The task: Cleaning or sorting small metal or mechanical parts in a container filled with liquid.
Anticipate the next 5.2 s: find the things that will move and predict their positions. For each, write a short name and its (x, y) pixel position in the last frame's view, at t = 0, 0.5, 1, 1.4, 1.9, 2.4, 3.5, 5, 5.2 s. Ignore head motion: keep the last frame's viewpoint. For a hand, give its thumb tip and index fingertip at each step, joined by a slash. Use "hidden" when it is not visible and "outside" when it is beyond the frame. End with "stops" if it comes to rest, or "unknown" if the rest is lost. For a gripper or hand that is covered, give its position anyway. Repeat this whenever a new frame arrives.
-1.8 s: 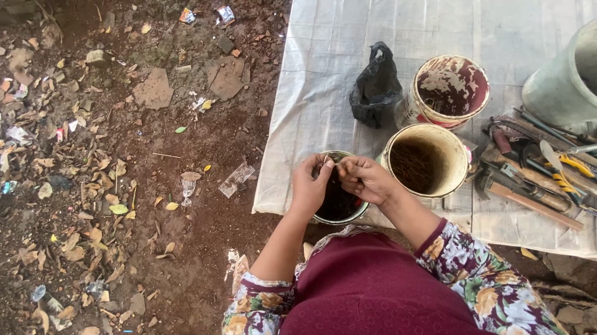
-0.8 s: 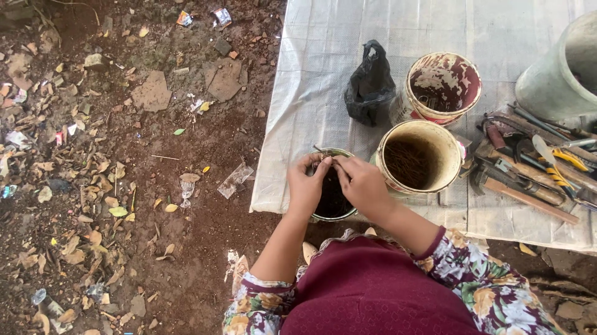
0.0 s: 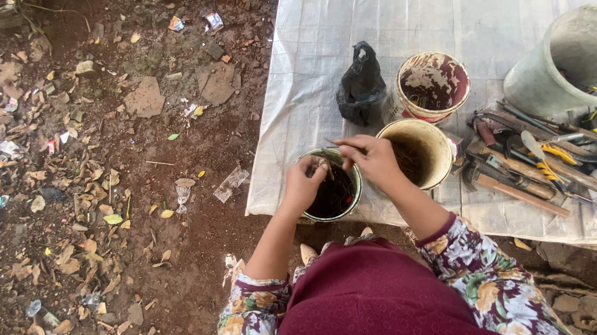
bunch of rusty nails: (336, 156) (336, 161) (343, 157) (330, 159) (333, 162) (341, 170) (346, 164) hidden hidden
left hand: (326, 166)/(324, 165) (327, 169)/(324, 166) (287, 160)/(288, 164) (317, 167)/(316, 162) (332, 171)/(327, 167) (331, 170)/(334, 173) (338, 163)/(337, 164) (298, 170)/(303, 171) (299, 170)/(302, 170)
right hand: (342, 150)/(335, 143) (342, 151)/(341, 150) (358, 144)/(358, 144) (339, 152)/(343, 150) (334, 158)/(340, 152) (346, 153)/(348, 154) (350, 156)/(353, 153) (387, 149)/(390, 143) (347, 157)/(346, 155)

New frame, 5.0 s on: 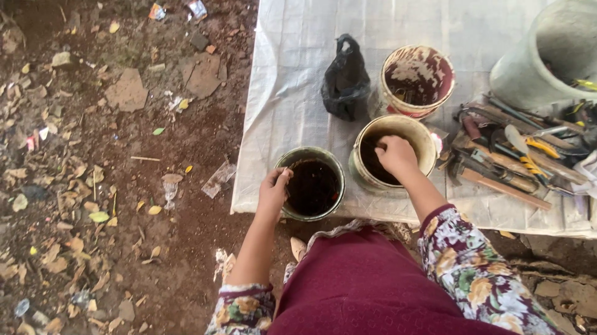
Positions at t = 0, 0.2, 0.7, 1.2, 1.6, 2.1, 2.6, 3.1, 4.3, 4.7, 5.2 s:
bunch of rusty nails: hidden hidden hidden hidden hidden hidden (311, 168) (336, 172) (328, 172) (355, 169) (392, 155)
small pointed metal bit: hidden hidden hidden hidden hidden hidden hidden (336, 176) (322, 184) (314, 180) (309, 176)
left hand: (286, 172)/(292, 174) (287, 173)/(290, 173) (283, 173)/(286, 173) (283, 175)/(287, 175) (284, 176)/(289, 177) (284, 176)/(289, 177) (282, 173)/(286, 173) (280, 171)/(284, 170) (314, 185)/(314, 186) (302, 179)/(305, 182) (302, 173)/(298, 174)
right hand: (376, 149)/(379, 143) (335, 160)/(335, 157) (312, 173)/(314, 173) (309, 175)/(309, 174) (309, 175)/(310, 176) (312, 172)/(312, 173) (323, 172)/(321, 167) (344, 168)/(342, 164) (335, 172)/(334, 170) (354, 164)/(352, 162) (389, 149)/(391, 147)

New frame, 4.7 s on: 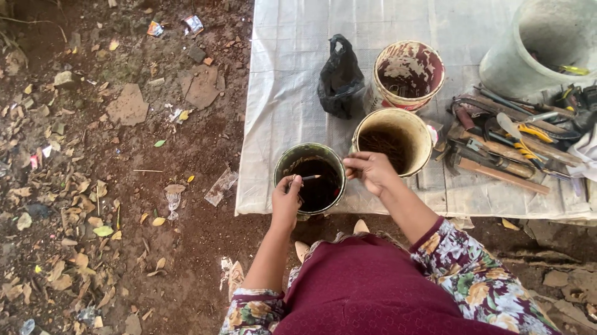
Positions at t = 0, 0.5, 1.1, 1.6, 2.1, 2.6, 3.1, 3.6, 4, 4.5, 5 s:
bunch of rusty nails: (349, 166) (385, 152) hidden hidden hidden hidden hidden hidden hidden hidden hidden
small pointed metal bit: (309, 178) (305, 174) (290, 167) (288, 170) (289, 171) (287, 171) (284, 169) (281, 167) (279, 168) (279, 166) (282, 164)
bunch of rusty nails: hidden hidden hidden hidden hidden hidden (319, 176) (351, 158) (379, 151) hidden hidden
left hand: (298, 178)/(300, 180) (297, 171)/(293, 173) (281, 168)/(279, 168) (277, 171)/(278, 172) (278, 171)/(279, 172) (276, 173)/(278, 174) (273, 170)/(275, 170) (270, 168)/(273, 170) (269, 167)/(269, 170) (269, 166)/(270, 168) (271, 164)/(273, 167)
right hand: (347, 160)/(345, 159) (382, 146)/(385, 144) (318, 175)/(312, 174) (295, 184)/(291, 182) (293, 183)/(294, 183) (304, 178)/(305, 179) (319, 174)/(316, 167) (350, 156)/(347, 150) (378, 146)/(378, 140) (383, 151)/(377, 146) (308, 184)/(305, 180)

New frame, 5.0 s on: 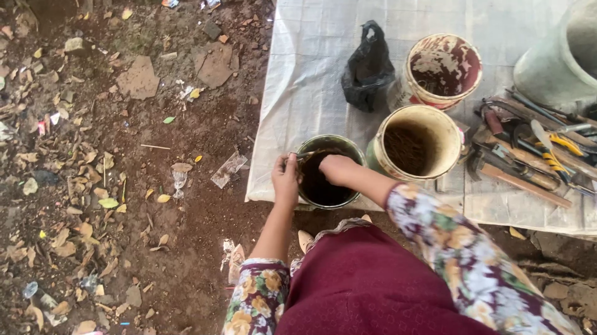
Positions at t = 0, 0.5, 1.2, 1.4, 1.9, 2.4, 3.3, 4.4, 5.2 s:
bunch of rusty nails: hidden hidden hidden hidden hidden (324, 168) (341, 159) (374, 134) hidden
right hand: (327, 178)/(323, 174) (310, 173)/(309, 169) (309, 176)/(310, 174) (304, 173)/(307, 175) (314, 171)/(314, 172) (330, 170)/(328, 163) (344, 157)/(342, 156) (379, 135)/(372, 132) (328, 199)/(325, 196)

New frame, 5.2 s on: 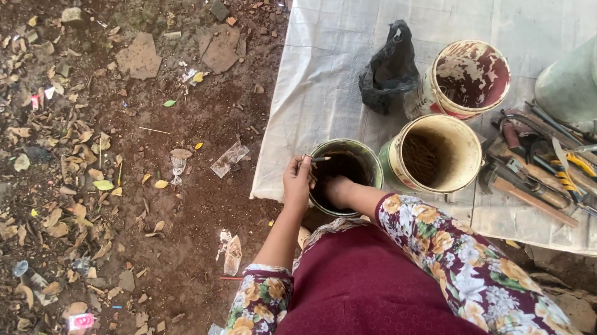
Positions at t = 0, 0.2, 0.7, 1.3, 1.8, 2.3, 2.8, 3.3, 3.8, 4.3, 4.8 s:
small pointed metal bit: (320, 159) (318, 159) (317, 159) (316, 160) (317, 161) (315, 158) (315, 157) (315, 156) (307, 159) (307, 158) (314, 157)
bunch of rusty nails: hidden hidden hidden hidden hidden (336, 182) (345, 170) (353, 165) (415, 144) (425, 144) hidden
left hand: (307, 159)/(309, 162) (306, 159)/(308, 161) (305, 158)/(307, 160) (304, 159)/(305, 161) (304, 160)/(305, 161) (304, 158)/(306, 160) (304, 156)/(305, 157) (303, 155)/(304, 157) (295, 158)/(296, 159) (296, 158)/(297, 159) (302, 157)/(302, 160)
right hand: (336, 200)/(332, 197) (337, 200)/(331, 195) (335, 200)/(332, 197) (332, 198)/(330, 196) (331, 193)/(333, 194) (345, 179)/(336, 175) (356, 166)/(352, 163) (368, 160)/(364, 157) (432, 144)/(430, 140) (424, 146)/(423, 140) (330, 175)/(330, 175)

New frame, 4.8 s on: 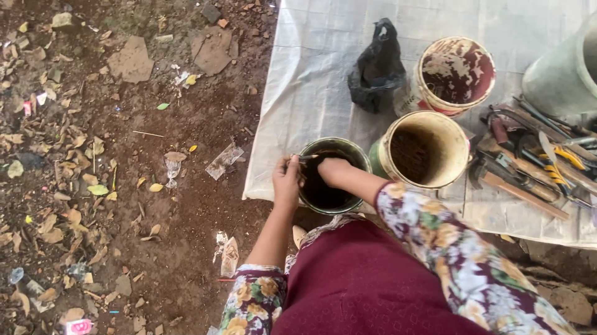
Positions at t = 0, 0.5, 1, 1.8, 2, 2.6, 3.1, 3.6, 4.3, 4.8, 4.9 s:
bunch of rusty nails: hidden hidden hidden hidden hidden hidden (329, 171) (345, 169) (412, 145) (408, 148) hidden
right hand: (325, 175)/(325, 175) (320, 175)/(317, 170) (321, 179)/(318, 177) (321, 185)/(320, 184) (320, 184)/(320, 183) (322, 178)/(323, 181) (341, 175)/(340, 166) (352, 167)/(349, 158) (413, 146)/(415, 137) (410, 153)/(405, 148) (414, 151)/(409, 150)

